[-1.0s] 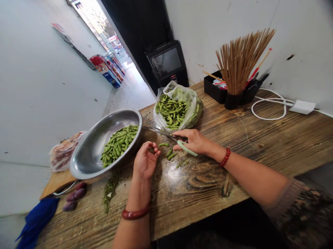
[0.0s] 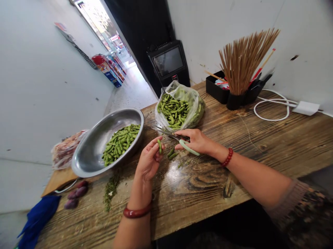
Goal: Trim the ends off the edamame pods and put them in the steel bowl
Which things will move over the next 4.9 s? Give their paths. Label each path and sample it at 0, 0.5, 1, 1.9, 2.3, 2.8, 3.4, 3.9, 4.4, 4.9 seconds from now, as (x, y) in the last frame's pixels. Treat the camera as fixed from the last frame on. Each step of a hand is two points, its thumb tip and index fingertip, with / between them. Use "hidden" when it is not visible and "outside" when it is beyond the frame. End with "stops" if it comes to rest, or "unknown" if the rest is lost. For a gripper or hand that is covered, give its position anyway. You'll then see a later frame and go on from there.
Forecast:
green-handled scissors: (177, 139) (177, 139) (177, 139) (176, 146) (177, 146) (178, 141) (177, 142) (176, 146) (177, 145) (178, 141)
green edamame pod: (171, 151) (171, 151) (160, 148) (157, 148) (156, 148) hidden hidden hidden hidden hidden
green edamame pod: (173, 156) (173, 156) (173, 156) (173, 156) (173, 156) (172, 153) (160, 144) (156, 148) (155, 148) (159, 145)
left hand: (160, 144)/(161, 140) (170, 151)/(170, 151) (169, 147)/(166, 148) (166, 147)/(163, 146) (164, 147)/(162, 147) (174, 155)/(173, 156) (165, 146)/(163, 143) (166, 147)/(164, 145) (165, 148)/(163, 146) (160, 144)/(158, 145)
right hand: (175, 149)/(174, 135) (175, 148)/(174, 134) (175, 149)/(174, 135) (177, 160)/(171, 143) (178, 158)/(172, 144) (176, 150)/(174, 137) (176, 154)/(173, 137) (177, 162)/(171, 143) (179, 158)/(173, 145) (176, 153)/(174, 137)

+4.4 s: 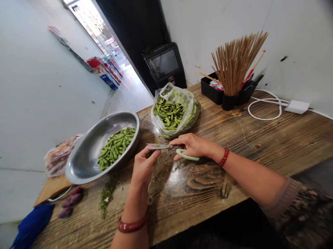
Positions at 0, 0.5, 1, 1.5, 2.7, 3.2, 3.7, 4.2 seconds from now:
green-handled scissors: (174, 148) (174, 143) (173, 147) (173, 147) (192, 111) (188, 113) (192, 110) (184, 118)
left hand: (161, 152)/(160, 149) (156, 148)/(154, 148) (158, 149)/(156, 147) (159, 150)/(157, 148) (111, 132)/(112, 134) (153, 106)/(149, 101) (173, 108)/(169, 103) (179, 105)/(175, 94)
right hand: (175, 161)/(169, 148) (172, 156)/(170, 139) (175, 162)/(169, 143) (174, 161)/(168, 144) (183, 117)/(184, 107) (181, 119)/(182, 108) (184, 114)/(184, 104) (177, 122)/(175, 115)

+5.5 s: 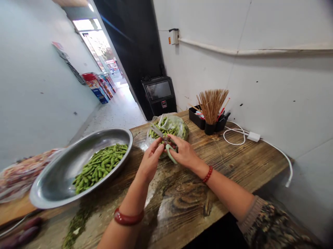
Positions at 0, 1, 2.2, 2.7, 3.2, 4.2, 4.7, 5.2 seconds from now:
green-handled scissors: (165, 142) (152, 167) (153, 166) (140, 165) (134, 166) (134, 165) (135, 165) (146, 186)
handful of edamame pods: hidden hidden hidden (164, 140) (165, 138) (169, 165) (189, 165) (199, 156)
left hand: (164, 144)/(166, 136) (159, 160)/(162, 160) (160, 160)/(163, 160) (148, 158)/(150, 156) (141, 159)/(144, 158) (141, 159)/(145, 157) (142, 159)/(146, 158) (153, 179)/(159, 178)
right hand: (166, 150)/(165, 135) (158, 141)/(158, 134) (165, 150)/(158, 134) (163, 150)/(159, 137) (162, 141)/(157, 139) (169, 171)/(168, 168) (186, 167)/(181, 161) (192, 189)/(186, 173)

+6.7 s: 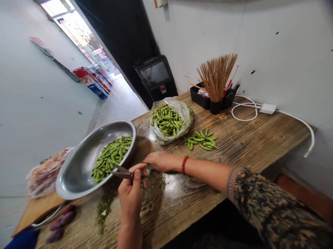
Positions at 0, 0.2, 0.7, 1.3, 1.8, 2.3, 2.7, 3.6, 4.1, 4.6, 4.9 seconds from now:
green-handled scissors: (134, 176) (143, 171) (160, 152) (156, 157) (152, 158) (151, 157) (152, 157) (154, 157) (188, 140) (218, 134) (218, 134)
handful of edamame pods: hidden hidden hidden (163, 130) (174, 124) (185, 152) (182, 152) (177, 159) stops
left hand: (140, 170)/(145, 166) (149, 167)/(153, 164) (162, 145)/(166, 146) (158, 148)/(162, 149) (156, 149)/(159, 148) (153, 148)/(157, 148) (153, 149)/(157, 148) (154, 148)/(159, 138) (164, 148)/(164, 141) (168, 130)/(171, 125) (168, 132)/(167, 126)
right hand: (149, 163)/(143, 162) (158, 140)/(150, 133) (165, 138)/(157, 127) (162, 137)/(161, 129) (171, 130)/(166, 126) (191, 148)/(185, 141) (189, 162)/(183, 141) (164, 163)/(154, 149) (194, 143)/(183, 134) (202, 131)/(194, 128) (174, 135)/(171, 127)

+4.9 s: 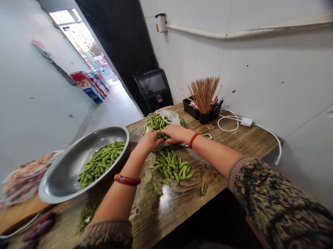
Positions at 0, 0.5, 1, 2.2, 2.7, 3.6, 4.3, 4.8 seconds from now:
handful of edamame pods: (162, 136) (164, 135) (164, 138) (163, 152) (166, 160) (166, 160) hidden hidden
left hand: (161, 139)/(161, 134) (162, 138)/(164, 133) (165, 143)/(164, 137) (159, 150)/(162, 144) (159, 146)/(161, 140) (162, 186)/(162, 164) (153, 129)/(150, 127) (159, 129)/(162, 127)
right hand: (166, 142)/(164, 135) (167, 142)/(164, 134) (167, 145)/(167, 137) (168, 144)/(163, 142) (161, 146)/(159, 141) (188, 179)/(178, 159) (168, 134)/(165, 127) (174, 128)/(172, 122)

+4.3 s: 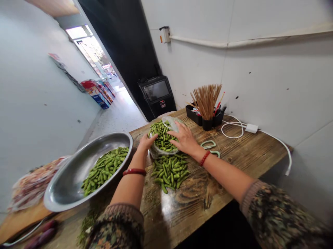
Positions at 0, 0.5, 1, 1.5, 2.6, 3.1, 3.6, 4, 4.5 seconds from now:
plastic bag of edamame: (166, 136) (168, 135) (168, 136) (172, 137) (171, 135) (173, 138) (173, 138) (169, 133) (169, 136)
left hand: (156, 136)/(153, 133) (162, 136)/(166, 133) (153, 128)/(154, 130) (156, 134)/(158, 133) (172, 148)/(167, 136) (171, 148)/(162, 133) unknown
right hand: (171, 141)/(168, 133) (177, 135)/(175, 129) (180, 128)/(176, 127) (182, 126)/(181, 136) (177, 148)/(169, 145) (191, 135)/(190, 124) (185, 140)/(184, 124) (184, 140)/(180, 126) (184, 143)/(177, 130)

